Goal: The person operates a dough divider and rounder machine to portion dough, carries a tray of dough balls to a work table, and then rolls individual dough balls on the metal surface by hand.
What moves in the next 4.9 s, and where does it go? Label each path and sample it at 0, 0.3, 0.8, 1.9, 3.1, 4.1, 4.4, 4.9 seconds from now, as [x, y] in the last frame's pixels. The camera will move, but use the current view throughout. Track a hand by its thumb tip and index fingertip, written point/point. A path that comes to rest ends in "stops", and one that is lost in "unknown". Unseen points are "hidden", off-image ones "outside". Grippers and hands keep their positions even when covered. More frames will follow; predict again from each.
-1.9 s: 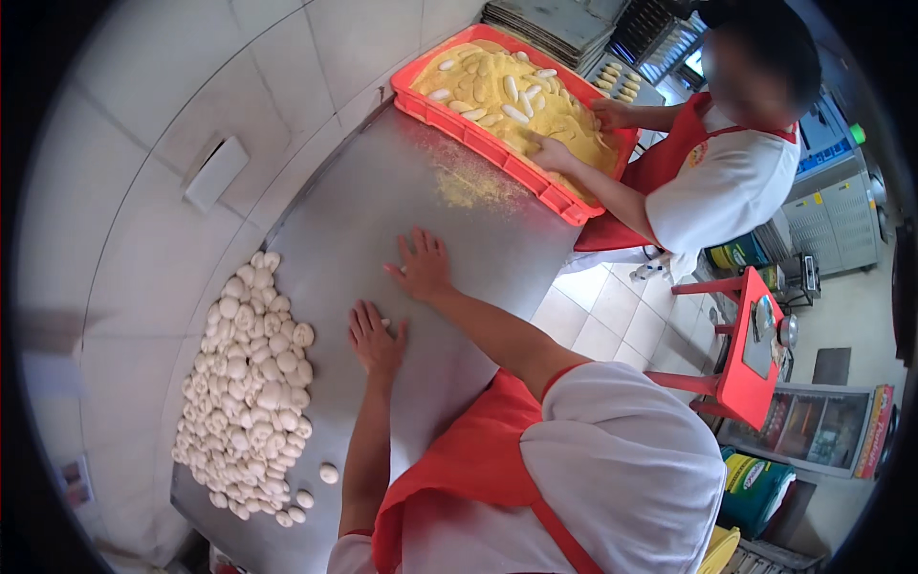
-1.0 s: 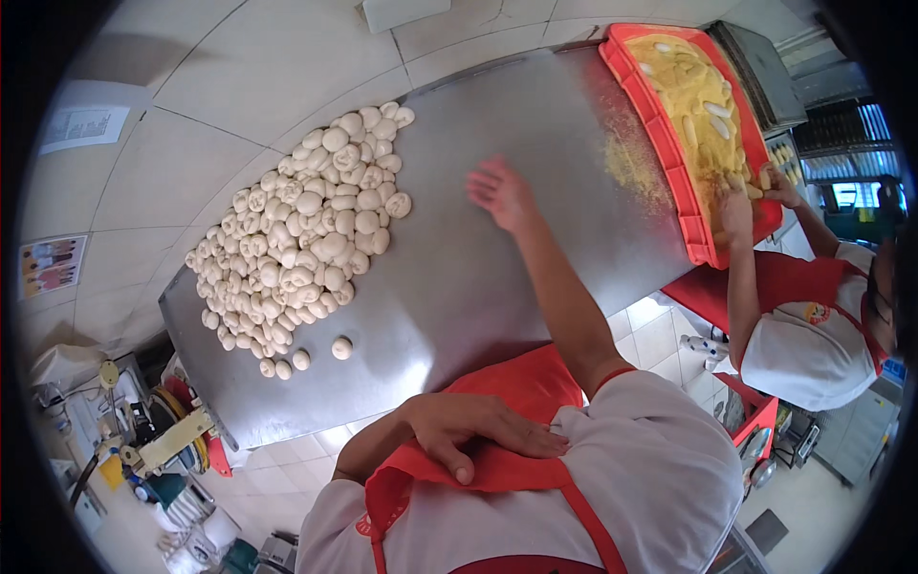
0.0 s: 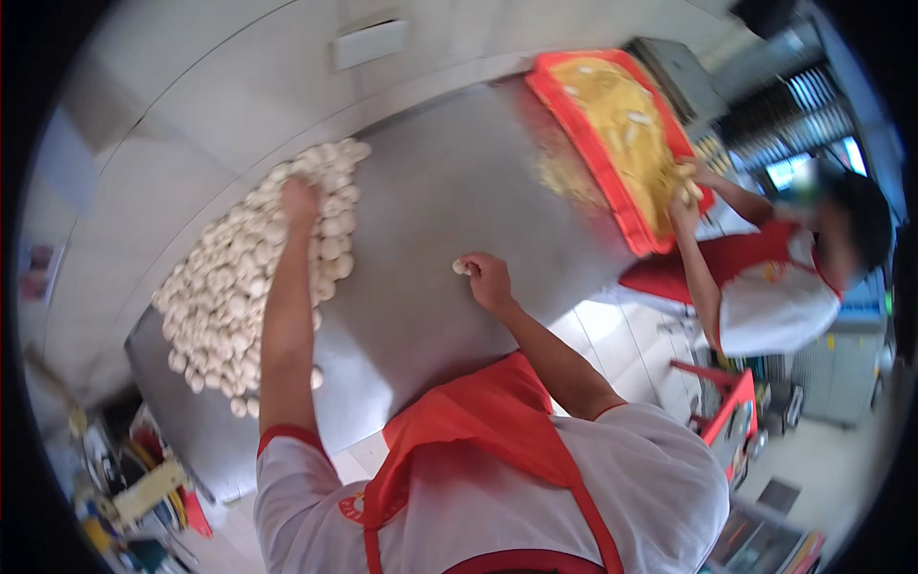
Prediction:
white dough piece: [462, 267] [502, 306] hidden hidden hidden hidden hidden hidden
white dough piece: hidden hidden hidden [323, 216] [448, 252] hidden hidden hidden
white dough piece: hidden hidden hidden [303, 218] [409, 306] hidden hidden hidden
white dough piece: hidden hidden hidden hidden hidden [371, 341] [414, 324] [496, 291]
white dough piece: hidden hidden hidden hidden hidden [367, 207] [483, 318] [527, 291]
left hand: [315, 184]/[305, 185] [403, 323]/[403, 320] [460, 233]/[430, 196] [318, 222]/[313, 220] [420, 304]/[397, 287] [377, 343]/[368, 337] [431, 378]/[416, 357] [436, 256]/[408, 233]
right hand: [469, 263]/[463, 259] [503, 317]/[504, 298] [453, 199]/[473, 175] [342, 210]/[344, 201] [447, 261]/[459, 244] [362, 215]/[368, 212] [483, 326]/[482, 301] [430, 240]/[445, 211]

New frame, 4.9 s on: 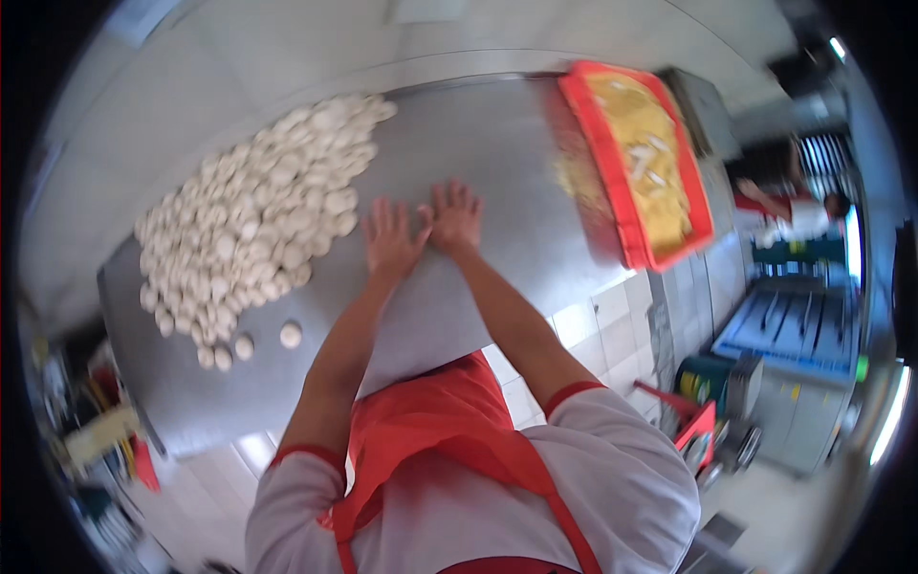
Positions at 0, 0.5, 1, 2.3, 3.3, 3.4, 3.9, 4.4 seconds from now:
white dough piece: [488, 272] [574, 249] hidden hidden hidden hidden hidden hidden
white dough piece: [515, 276] [574, 249] hidden hidden hidden hidden hidden hidden
white dough piece: hidden hidden [331, 243] [445, 295] hidden hidden hidden hidden
white dough piece: hidden hidden [340, 221] [451, 294] hidden hidden hidden hidden
white dough piece: hidden hidden hidden hidden [361, 344] [374, 349] [420, 322] [470, 292]
white dough piece: hidden hidden hidden hidden [439, 189] [469, 258] [474, 272] [479, 288]
left hand: [427, 230]/[400, 203] [460, 251]/[448, 220] [338, 251]/[327, 242] [450, 311]/[440, 282] [362, 354]/[355, 335] [379, 360]/[365, 338] [406, 220]/[375, 187] [465, 302]/[453, 273]
right hand: [421, 213]/[440, 186] [605, 256]/[569, 225] [345, 226]/[345, 225] [451, 287]/[444, 283] [439, 194]/[438, 178] [472, 262]/[471, 232] [399, 184]/[422, 159] [493, 270]/[462, 270]

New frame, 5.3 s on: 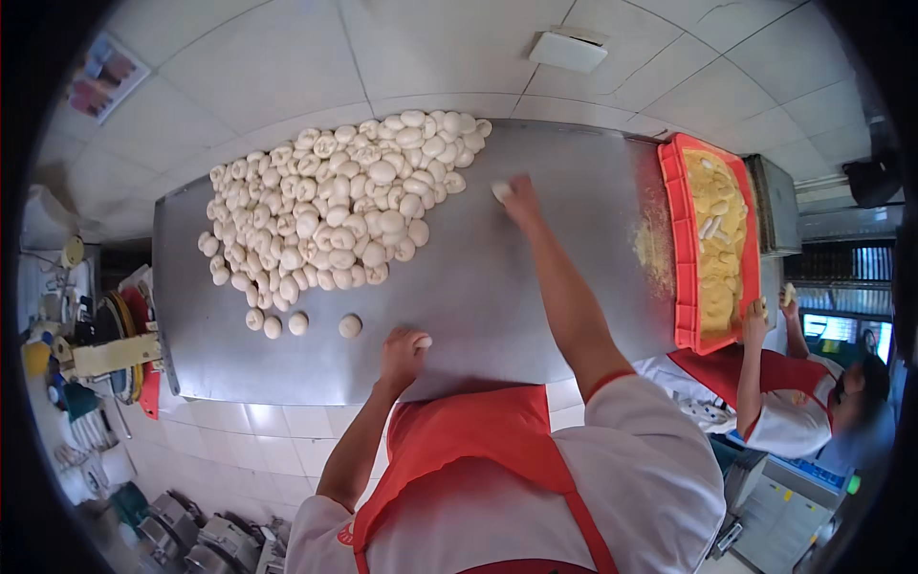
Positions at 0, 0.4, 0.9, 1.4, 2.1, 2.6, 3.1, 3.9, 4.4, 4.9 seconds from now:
white dough piece: [423, 342] [440, 321] [460, 295] [717, 291] hidden hidden hidden hidden hidden hidden
white dough piece: [501, 191] [509, 316] [504, 281] [707, 282] hidden hidden hidden hidden hidden hidden
white dough piece: hidden hidden hidden hidden [413, 341] [417, 334] [417, 346] [465, 294] [650, 272] hidden
white dough piece: hidden hidden hidden hidden hidden hidden [520, 264] [598, 266] [651, 268] hidden
left hand: [425, 350]/[425, 338] [459, 348]/[448, 310] [460, 301]/[451, 273] [492, 179]/[482, 149] [418, 348]/[408, 333] [421, 343]/[416, 332] [420, 349]/[418, 339] [479, 294]/[465, 258] [505, 219]/[488, 189] [437, 175]/[430, 164]
right hand: [505, 190]/[512, 180] [500, 313]/[525, 286] [499, 281]/[514, 265] [709, 316]/[694, 287] [471, 167]/[477, 157] [476, 161]/[490, 157] [524, 274]/[523, 260] [505, 241]/[528, 223] [670, 315]/[653, 270] [453, 133]/[458, 135]

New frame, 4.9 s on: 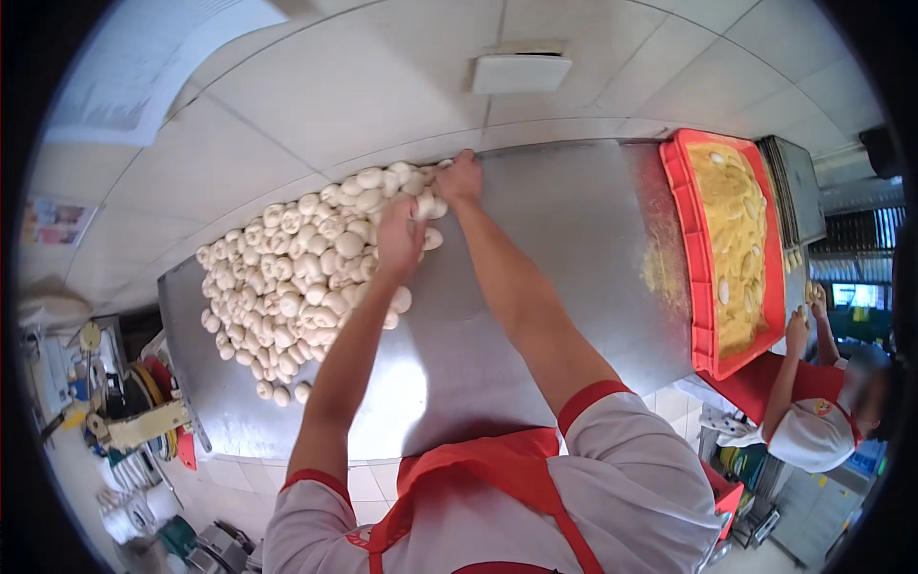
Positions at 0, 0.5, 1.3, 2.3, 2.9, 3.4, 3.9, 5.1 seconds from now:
white dough piece: [423, 207] [440, 413] [472, 374] hidden hidden hidden hidden hidden
white dough piece: [445, 165] [533, 382] [528, 345] hidden hidden hidden hidden hidden
white dough piece: hidden hidden hidden [405, 395] [441, 326] [540, 380] hidden hidden
white dough piece: hidden hidden hidden [470, 304] [514, 345] [546, 375] hidden hidden
white dough piece: hidden hidden hidden hidden hidden hidden [378, 292] [473, 335]
left hand: [426, 219]/[417, 208] [447, 423]/[435, 397] [483, 395]/[478, 368] [408, 399]/[400, 393] [513, 314]/[491, 271] [529, 393]/[522, 361] [384, 301]/[379, 288] [483, 342]/[475, 310]
right hand: [445, 161]/[453, 160] [535, 389]/[533, 377] [520, 351]/[528, 341] [457, 307]/[469, 294] [514, 275]/[544, 247] [552, 376]/[541, 364] [436, 271]/[442, 256] [524, 299]/[556, 283]

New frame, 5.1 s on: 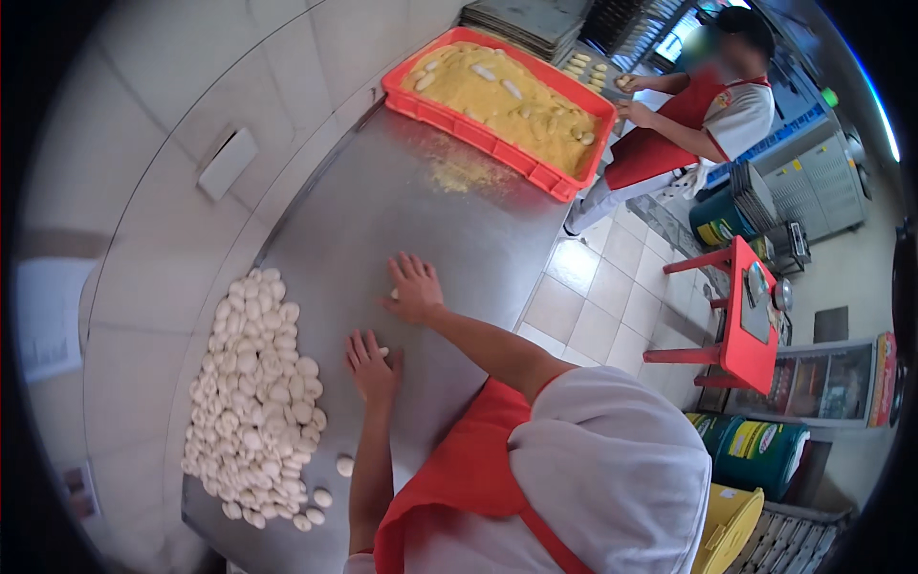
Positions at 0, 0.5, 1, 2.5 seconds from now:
white dough piece: [383, 352] [484, 184] hidden hidden
white dough piece: [394, 294] [471, 180] hidden hidden
white dough piece: hidden hidden [340, 419] [475, 246]
white dough piece: hidden hidden [309, 363] [460, 233]
left hand: [393, 349]/[367, 334] [375, 365]/[344, 352] [355, 420]/[340, 420] [386, 361]/[354, 350]
right hand: [387, 293]/[399, 261] [526, 201]/[467, 196] [313, 363]/[313, 350] [520, 232]/[465, 230]

